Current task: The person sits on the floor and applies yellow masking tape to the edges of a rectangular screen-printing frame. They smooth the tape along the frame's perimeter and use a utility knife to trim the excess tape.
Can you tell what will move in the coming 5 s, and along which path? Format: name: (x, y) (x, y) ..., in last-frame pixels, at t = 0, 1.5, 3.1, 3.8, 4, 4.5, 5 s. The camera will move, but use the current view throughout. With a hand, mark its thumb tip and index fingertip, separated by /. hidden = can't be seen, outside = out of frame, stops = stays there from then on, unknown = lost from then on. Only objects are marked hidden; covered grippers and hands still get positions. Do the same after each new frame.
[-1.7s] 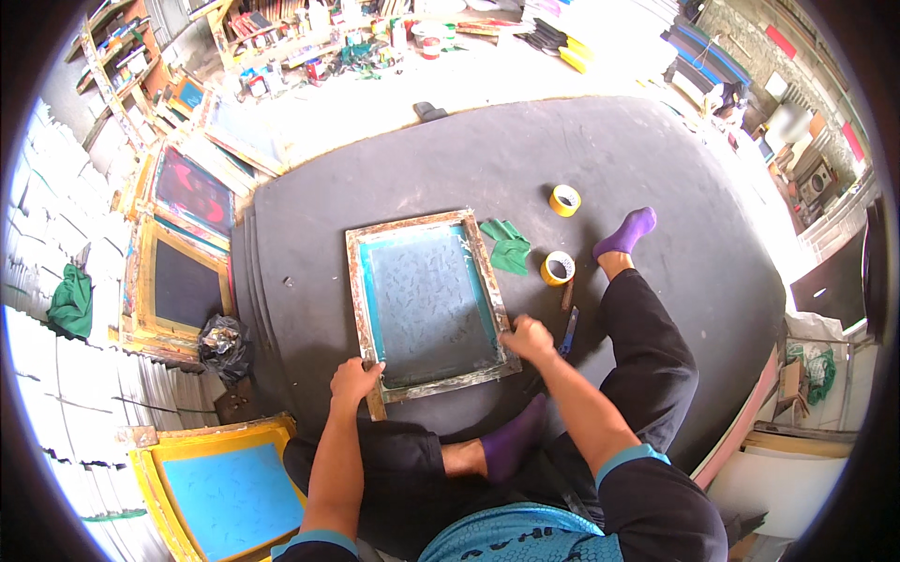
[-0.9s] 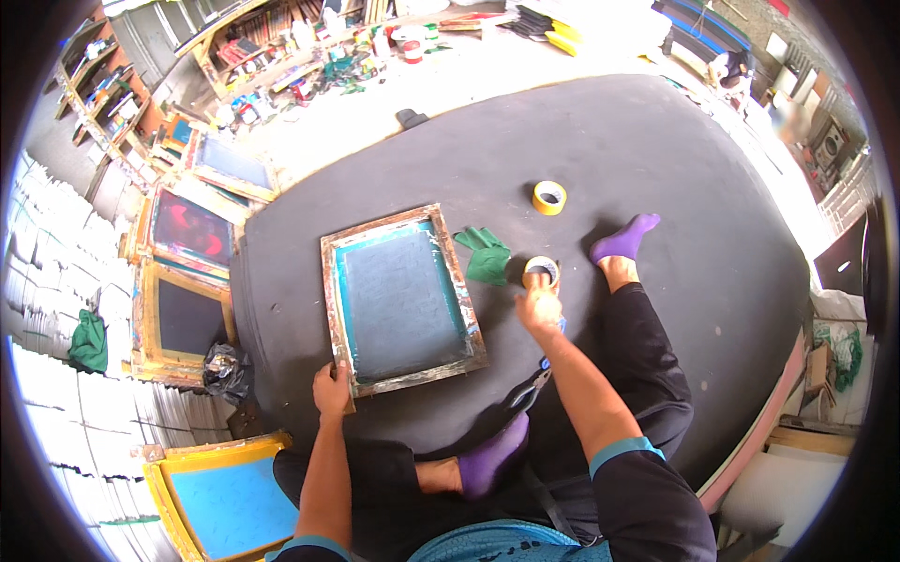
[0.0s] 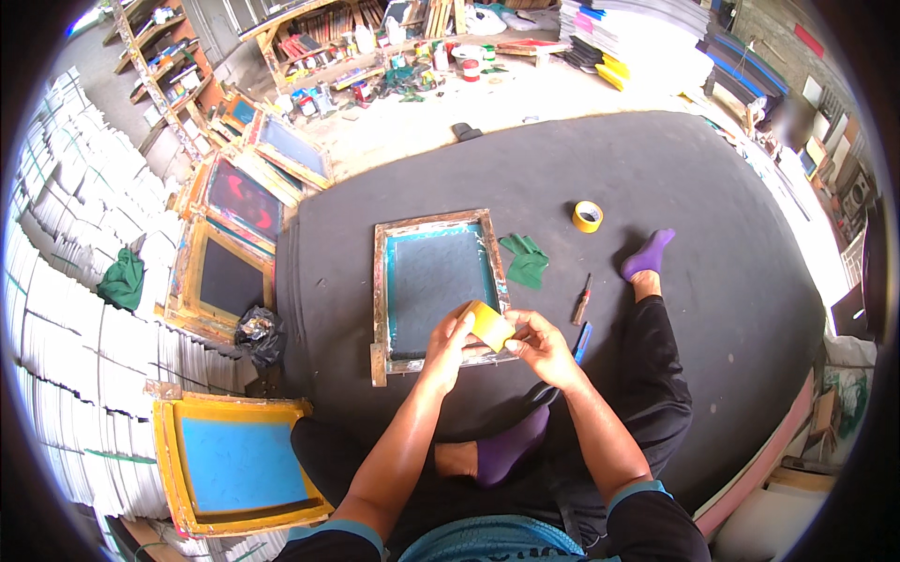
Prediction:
yellow tape roll: (488, 326) (485, 365) (483, 409) (497, 392) (517, 385) (555, 378) (525, 380)
left hand: (471, 314)/(476, 303) (479, 348)/(481, 350) (475, 403)/(470, 400) (471, 394)/(467, 393) (489, 383)/(487, 384) (527, 373)/(525, 375) (497, 381)/(489, 377)
right hand: (507, 343)/(505, 323) (506, 357)/(509, 356) (480, 407)/(487, 391) (504, 404)/(499, 380) (520, 395)/(520, 376) (559, 385)/(561, 372) (522, 391)/(524, 368)

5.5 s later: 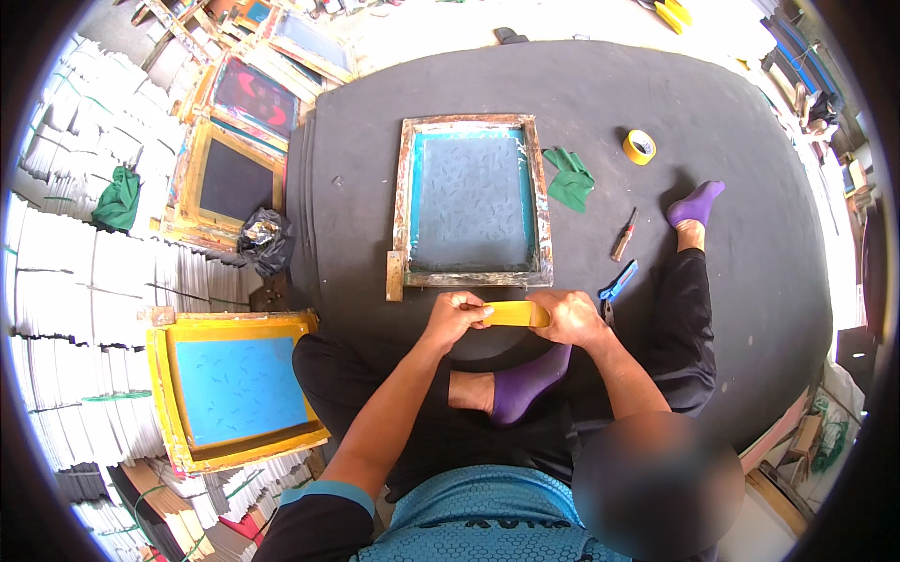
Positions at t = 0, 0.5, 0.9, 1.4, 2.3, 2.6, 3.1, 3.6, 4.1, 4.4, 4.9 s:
yellow tape roll: (539, 313) (575, 299) (583, 292) (584, 289) (574, 278) (572, 279) (571, 279) (586, 278) stops
blue utility knife: (619, 280) (619, 280) (619, 280) (619, 280) (619, 280) (619, 280) (619, 280) (619, 280) (626, 272) (616, 255) (551, 278)
left hand: (490, 309)/(486, 310) (425, 292)/(422, 293) (417, 287)/(415, 289) (413, 283)/(410, 285) (410, 279)/(401, 277) stops
right hand: (536, 326)/(532, 298) (568, 313)/(569, 288) (570, 311)/(575, 282) (573, 294)/(579, 278) (559, 271)/(573, 270) (555, 272)/(572, 271) (553, 274)/(565, 263) (529, 297)/(546, 260) (613, 279)/(628, 279) (603, 271)/(612, 270) (550, 296)/(557, 271)

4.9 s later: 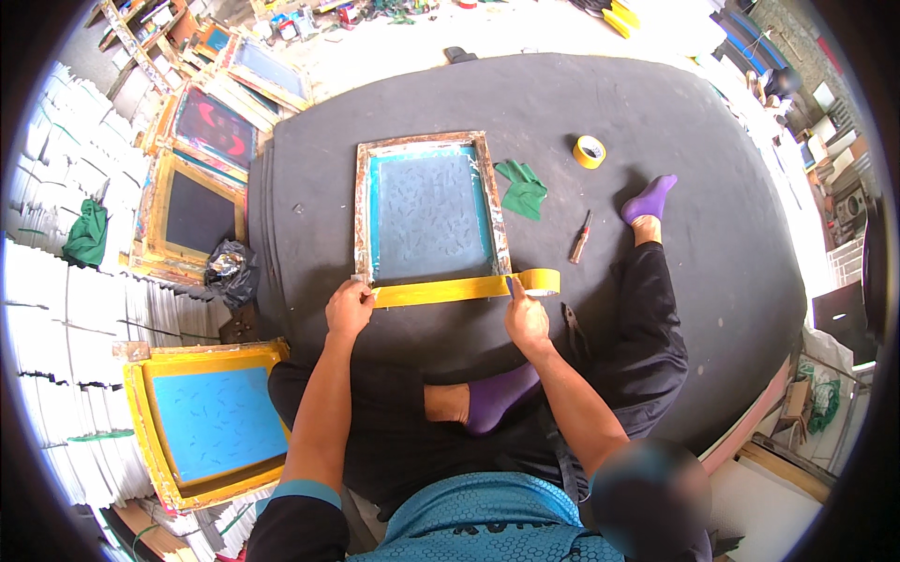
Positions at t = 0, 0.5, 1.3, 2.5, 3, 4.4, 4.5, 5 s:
yellow tape roll: (541, 282) (541, 282) (541, 282) (562, 238) stops
blue utility knife: (512, 285) (508, 284) (518, 300) (541, 254) (549, 257) stops
strip of yellow tape: hidden hidden hidden (437, 291) (446, 287) (433, 274) stops
left hand: (372, 297)/(366, 295) (372, 297)/(366, 295) (372, 297)/(366, 295) (373, 292)/(366, 293) (396, 284)/(385, 283) (368, 277)/(359, 266) (367, 273)/(358, 263) (367, 276)/(363, 272)
right hand: (514, 304)/(518, 279) (511, 305)/(516, 279) (522, 321)/(527, 295) (542, 267)/(567, 239) (499, 284)/(502, 280) (506, 268)/(510, 267) stops

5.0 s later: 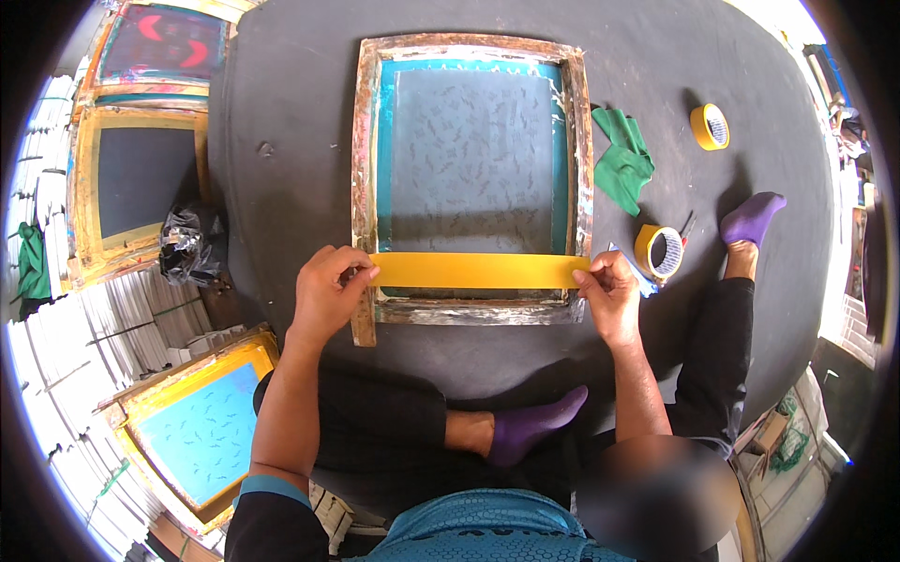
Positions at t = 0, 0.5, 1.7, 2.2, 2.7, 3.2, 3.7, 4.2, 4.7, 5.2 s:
strip of yellow tape: (478, 270) (478, 274) (476, 293) stops
left hand: (372, 271)/(366, 266) (375, 275)/(374, 270) (377, 304)/(384, 293) (384, 303)/(383, 295) (387, 303)/(382, 299) (388, 303)/(383, 299) (388, 302)/(383, 296) (388, 302)/(382, 297) (383, 297)/(382, 294) (399, 293)/(397, 270)
right hand: (578, 278)/(588, 267) (576, 281)/(580, 271) (571, 296)/(567, 292) (563, 302)/(564, 299) (558, 302)/(561, 299) (559, 305)/(560, 300) (559, 304)/(561, 302) (562, 303)/(563, 302) (561, 302)/(562, 301) (569, 284)/(567, 280)

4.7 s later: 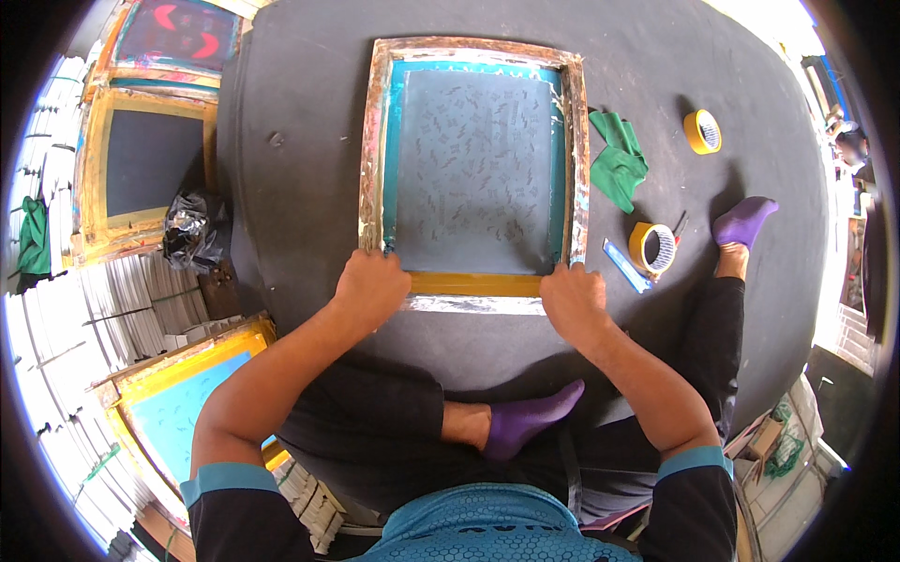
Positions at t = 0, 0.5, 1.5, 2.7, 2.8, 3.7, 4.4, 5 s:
strip of yellow tape: (475, 284) (478, 299) (478, 302) (465, 302) (460, 303) (461, 302) (499, 318) (448, 309)
left hand: (384, 288)/(383, 285) (400, 282)/(399, 260) (412, 319)/(402, 278) (380, 256)/(367, 244) (379, 254)/(367, 242) (443, 313)/(440, 276) (437, 310)/(426, 286) (440, 306)/(430, 280)
right hand: (558, 296)/(558, 296) (565, 277)/(564, 274) (538, 320)/(548, 279) (405, 265)/(407, 267) (401, 279)/(406, 277) (538, 274)/(549, 269) (449, 287)/(456, 282) (510, 281)/(543, 287)

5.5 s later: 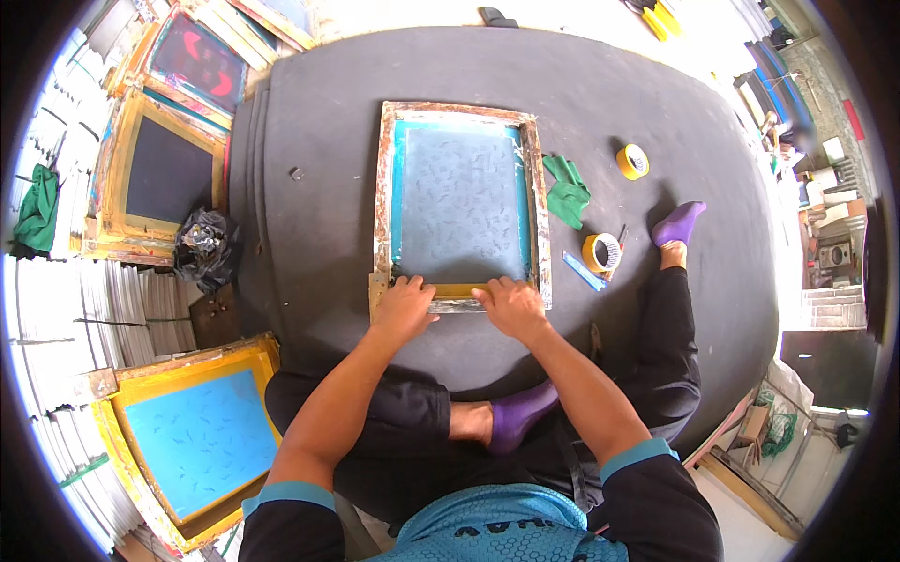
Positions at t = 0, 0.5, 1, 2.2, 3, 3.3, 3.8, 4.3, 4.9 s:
left hand: (434, 319)/(427, 298) (435, 317)/(425, 294) (400, 265)/(390, 234) (386, 266)/(374, 239) (387, 267)/(373, 240) (386, 265)/(372, 239) (386, 266)/(373, 240) (385, 264)/(374, 237) (404, 270)/(389, 241)
right hand: (475, 295)/(495, 294) (490, 290)/(528, 295) (532, 283)/(533, 282) (406, 288)/(409, 284) (436, 295)/(445, 299) (399, 294)/(406, 298) (503, 288)/(515, 294) (399, 294)/(414, 297) (494, 307)/(517, 293)

